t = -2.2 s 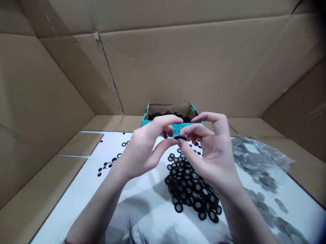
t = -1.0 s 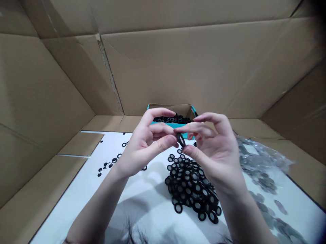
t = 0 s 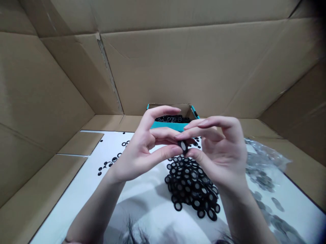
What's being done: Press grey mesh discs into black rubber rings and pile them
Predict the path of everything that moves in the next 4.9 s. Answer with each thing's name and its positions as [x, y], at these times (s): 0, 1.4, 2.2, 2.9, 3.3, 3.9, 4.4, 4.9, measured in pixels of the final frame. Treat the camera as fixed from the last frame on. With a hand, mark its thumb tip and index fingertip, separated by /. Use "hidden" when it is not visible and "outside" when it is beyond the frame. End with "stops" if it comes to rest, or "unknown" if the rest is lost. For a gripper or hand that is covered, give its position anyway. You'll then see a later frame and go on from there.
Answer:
black rubber ring: hidden hidden [132, 144] [153, 134] [175, 140] [176, 137] [176, 135] [177, 138]
grey mesh disc: hidden hidden [259, 196] [195, 144] [178, 142] [177, 137] [176, 135] [177, 138]
left hand: [182, 148]/[182, 115] [138, 146]/[136, 142] [134, 143]/[133, 141] [155, 136]/[150, 128] [177, 149]/[174, 135] [175, 137]/[176, 130] [174, 132]/[176, 125] [173, 137]/[174, 129]
right hand: [182, 147]/[201, 132] [245, 196]/[243, 188] [263, 192]/[265, 195] [194, 144]/[204, 138] [177, 142]/[186, 136] [176, 137]/[180, 132] [176, 138]/[180, 131] [180, 141]/[189, 133]

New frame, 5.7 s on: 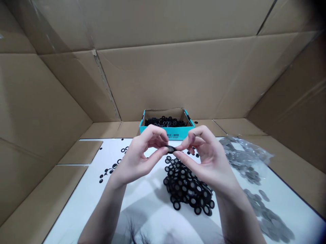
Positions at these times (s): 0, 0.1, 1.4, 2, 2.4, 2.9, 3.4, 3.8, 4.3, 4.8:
left hand: [167, 147]/[166, 143] [166, 148]/[166, 143] [166, 147]/[172, 145] [170, 144]/[171, 137] [166, 150]/[172, 143] [170, 149]/[172, 141] [170, 152]/[174, 141] [170, 151]/[175, 143] stops
right hand: [177, 150]/[190, 146] [176, 150]/[191, 147] [177, 145]/[188, 142] [176, 144]/[186, 141] [172, 148]/[185, 147] [173, 147]/[185, 146] [173, 149]/[183, 145] [175, 149]/[186, 147] [174, 149]/[183, 145] [175, 150]/[182, 150]

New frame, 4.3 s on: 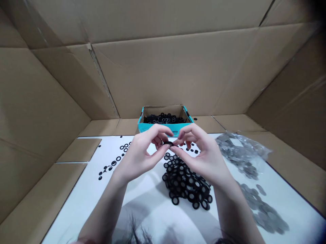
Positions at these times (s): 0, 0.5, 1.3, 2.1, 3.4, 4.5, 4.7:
black rubber ring: [170, 144] [167, 146] [172, 146] [171, 148] [182, 150] hidden hidden
grey mesh disc: [170, 144] [167, 146] [172, 146] [171, 148] [182, 150] hidden hidden
left hand: [167, 146]/[171, 138] [165, 148]/[171, 140] [176, 156]/[177, 132] [180, 163]/[178, 135] [158, 149]/[157, 117] [127, 152]/[126, 149] unknown
right hand: [172, 146]/[181, 141] [172, 147]/[179, 146] [174, 143]/[186, 137] [173, 149]/[177, 140] [181, 151]/[184, 144] [235, 183]/[241, 182] [239, 185]/[241, 185]

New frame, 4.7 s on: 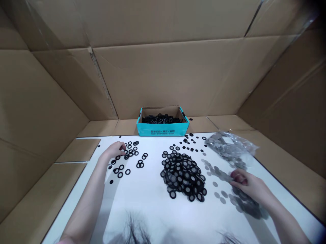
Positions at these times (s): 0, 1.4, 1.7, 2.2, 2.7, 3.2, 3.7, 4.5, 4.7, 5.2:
black rubber ring: hidden [126, 145] [147, 142] [164, 138] [167, 135] [168, 138] [168, 139] [168, 139] [168, 141] [167, 137]
grey mesh disc: hidden [232, 164] [204, 143] [166, 139] [167, 135] [169, 138] [168, 139] [168, 139] [168, 141] [167, 137]
right hand: [231, 179]/[233, 179] [232, 165]/[234, 166] [203, 142]/[206, 144] [167, 136]/[173, 135] [168, 135]/[171, 132] [169, 139]/[172, 132] [172, 141]/[174, 135] [173, 141]/[177, 135] [175, 142]/[179, 138] [172, 139]/[178, 131]

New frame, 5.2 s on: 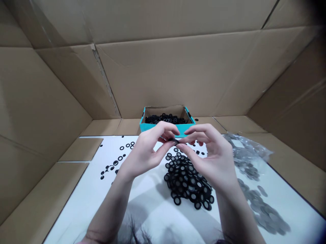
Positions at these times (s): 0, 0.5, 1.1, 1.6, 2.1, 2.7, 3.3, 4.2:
left hand: [172, 141]/[177, 137] [171, 146]/[175, 140] [169, 146]/[172, 145] [174, 143]/[175, 140] [172, 144]/[175, 134] [171, 147]/[176, 144] [171, 146]/[180, 141] [183, 156]/[181, 130]
right hand: [178, 143]/[186, 135] [177, 145]/[184, 140] [179, 144]/[190, 142] [179, 143]/[186, 141] [179, 143]/[190, 139] [180, 144]/[192, 143] [181, 144]/[187, 144] [178, 142]/[181, 138]

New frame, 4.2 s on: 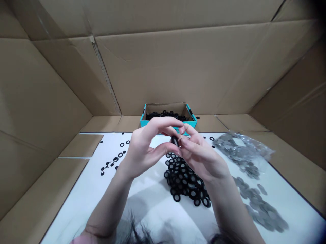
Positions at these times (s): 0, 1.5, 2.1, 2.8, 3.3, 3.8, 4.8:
black rubber ring: [175, 142] [186, 154] [180, 157] hidden hidden hidden hidden
grey mesh disc: [175, 142] [186, 154] [180, 157] hidden hidden hidden hidden
grey mesh disc: hidden hidden hidden hidden hidden [215, 165] [177, 136]
left hand: [185, 153]/[184, 126] [153, 139]/[156, 121] [141, 145]/[140, 141] [139, 148]/[138, 145] [138, 144]/[137, 141] unknown
right hand: [179, 139]/[182, 135] [186, 155]/[187, 154] [179, 155]/[177, 151] [217, 166]/[222, 165] [213, 163]/[216, 163] [214, 166]/[216, 166] [178, 134]/[180, 130]

